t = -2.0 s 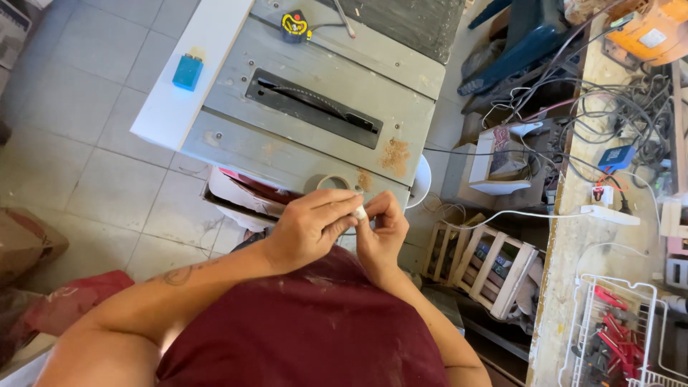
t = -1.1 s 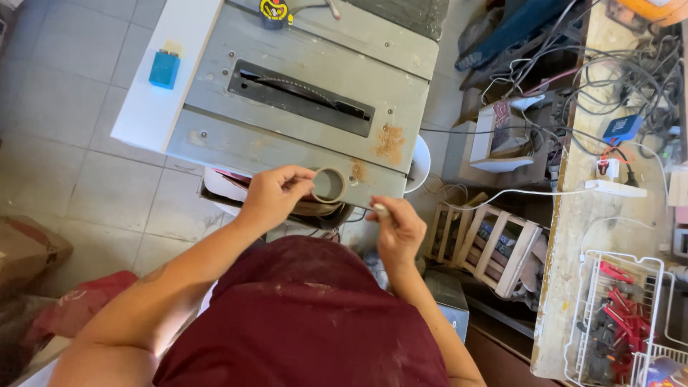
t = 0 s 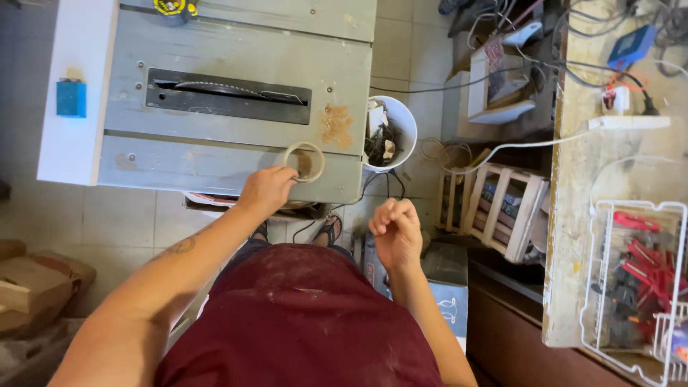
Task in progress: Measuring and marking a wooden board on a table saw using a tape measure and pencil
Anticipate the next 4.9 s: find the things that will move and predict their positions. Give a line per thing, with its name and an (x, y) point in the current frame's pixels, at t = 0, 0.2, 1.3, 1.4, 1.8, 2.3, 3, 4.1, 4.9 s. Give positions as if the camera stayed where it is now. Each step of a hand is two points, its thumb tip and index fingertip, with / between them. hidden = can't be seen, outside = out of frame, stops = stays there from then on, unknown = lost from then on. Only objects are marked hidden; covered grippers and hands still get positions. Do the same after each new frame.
yellow and black tape measure: (171, 9) (171, 9) (171, 9) (171, 9) (171, 9) (171, 9) (171, 9) (171, 9) outside
left hand: (295, 182)/(295, 179) (307, 179)/(307, 175) (114, 304)/(115, 304) (80, 314)/(82, 314) (31, 290)/(38, 288) outside outside outside outside
right hand: (392, 206)/(394, 213) (404, 208)/(405, 208) (51, 257)/(49, 239) outside outside outside outside (11, 49)/(71, 57) outside

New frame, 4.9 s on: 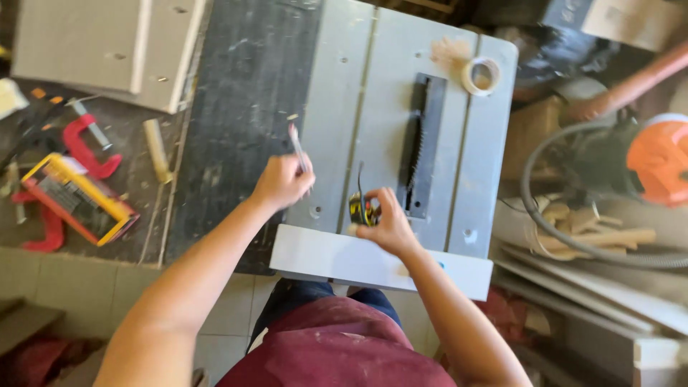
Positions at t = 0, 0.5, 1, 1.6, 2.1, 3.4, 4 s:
yellow and black tape measure: (363, 211) (442, 334) (496, 357) (496, 340) (486, 333) (489, 336) (506, 339)
silver pencil with red tip: (298, 151) (427, 307) (489, 300) (476, 259) (478, 268) (486, 268) (507, 260)
left hand: (315, 177)/(308, 186) (442, 328)/(439, 312) (500, 313)/(501, 302) (483, 269)/(487, 261) (489, 276)/(491, 269) (497, 273)/(499, 270) (518, 278)/(516, 278)
right hand: (357, 234)/(367, 201) (430, 354)/(433, 315) (493, 363)/(482, 340) (493, 339)/(494, 315) (485, 328)/(478, 310) (489, 337)/(477, 315) (509, 338)/(490, 312)

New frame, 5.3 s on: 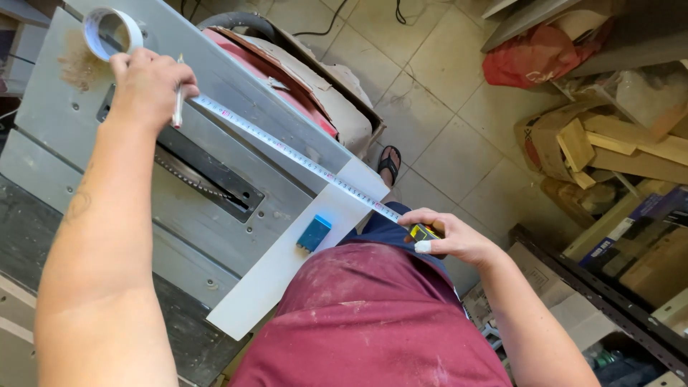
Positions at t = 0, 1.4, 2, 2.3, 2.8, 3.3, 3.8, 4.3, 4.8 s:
yellow and black tape measure: (423, 234) (401, 215) stops
silver pencil with red tip: (178, 97) (327, 163) (332, 167) (332, 163) (333, 162) (333, 161) (333, 164) (332, 163) (339, 147)
left hand: (203, 93)/(200, 93) (343, 162)/(338, 158) (349, 164)/(349, 160) (349, 163)/(346, 159) (347, 163)/(345, 158) (350, 153)/(356, 152) (348, 160)/(349, 157) (349, 152)/(355, 152) (354, 167)/(356, 166)
right hand: (419, 247)/(398, 227) (387, 231)/(381, 203) stops

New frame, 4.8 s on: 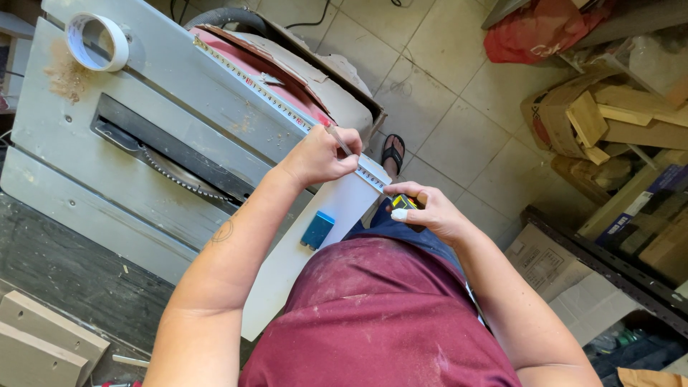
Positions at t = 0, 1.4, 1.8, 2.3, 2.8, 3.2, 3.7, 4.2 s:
silver pencil with red tip: (340, 140) (337, 156) (332, 152) (337, 151) (352, 165) stops
left hand: (356, 160)/(359, 158) (351, 153)/(344, 153) (342, 142)/(337, 153) (353, 149)/(349, 143) (371, 177)/(374, 175) (371, 180)/(375, 179) (370, 175)/(373, 176) (372, 172)/(374, 173)

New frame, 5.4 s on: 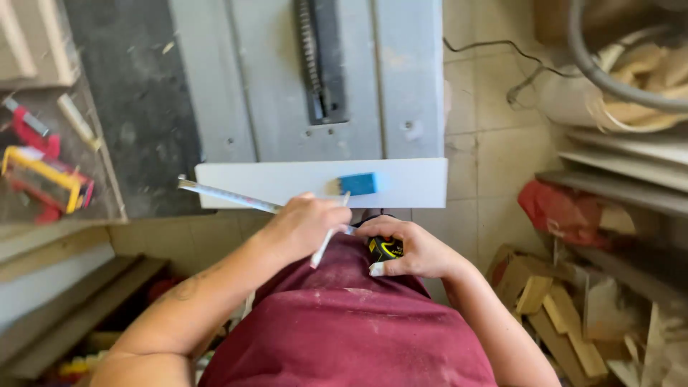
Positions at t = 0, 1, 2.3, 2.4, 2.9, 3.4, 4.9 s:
yellow and black tape measure: (385, 249) (216, 283) (189, 225) (190, 224) (192, 226) (192, 224) (195, 233)
silver pencil with red tip: (330, 231) (154, 196) (194, 139) (196, 136) (192, 117) (187, 113) (189, 120)
left hand: (347, 226)/(343, 225) (160, 199)/(155, 195) (204, 150)/(200, 141) (204, 147)/(201, 137) (204, 128)/(198, 119) (199, 126)/(194, 116) (199, 133)/(196, 124)
right hand: (371, 275)/(359, 235) (198, 299)/(207, 265) (167, 223)/(193, 204) (166, 223)/(194, 204) (168, 226)/(195, 208) (171, 221)/(198, 204) (176, 232)/(201, 215)

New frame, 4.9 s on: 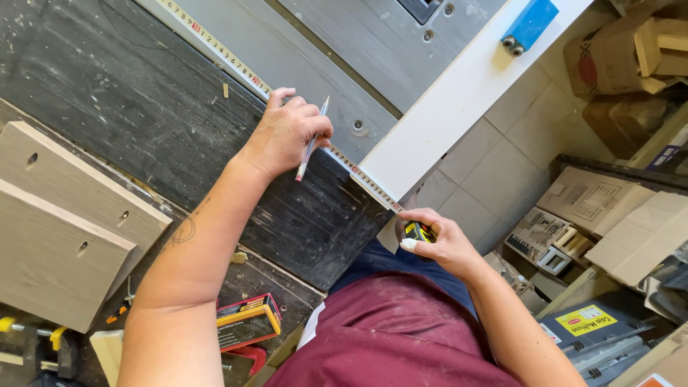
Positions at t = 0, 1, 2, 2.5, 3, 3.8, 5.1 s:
silver pencil with red tip: (313, 140) (331, 165) (338, 162) (343, 170) (344, 172) (339, 160) (352, 182)
left hand: (332, 142)/(323, 137) (354, 181)/(354, 176) (358, 175)/(355, 171) (357, 186)/(356, 181) (358, 187)/(356, 183) (356, 159)/(347, 157) (385, 183)/(394, 170)

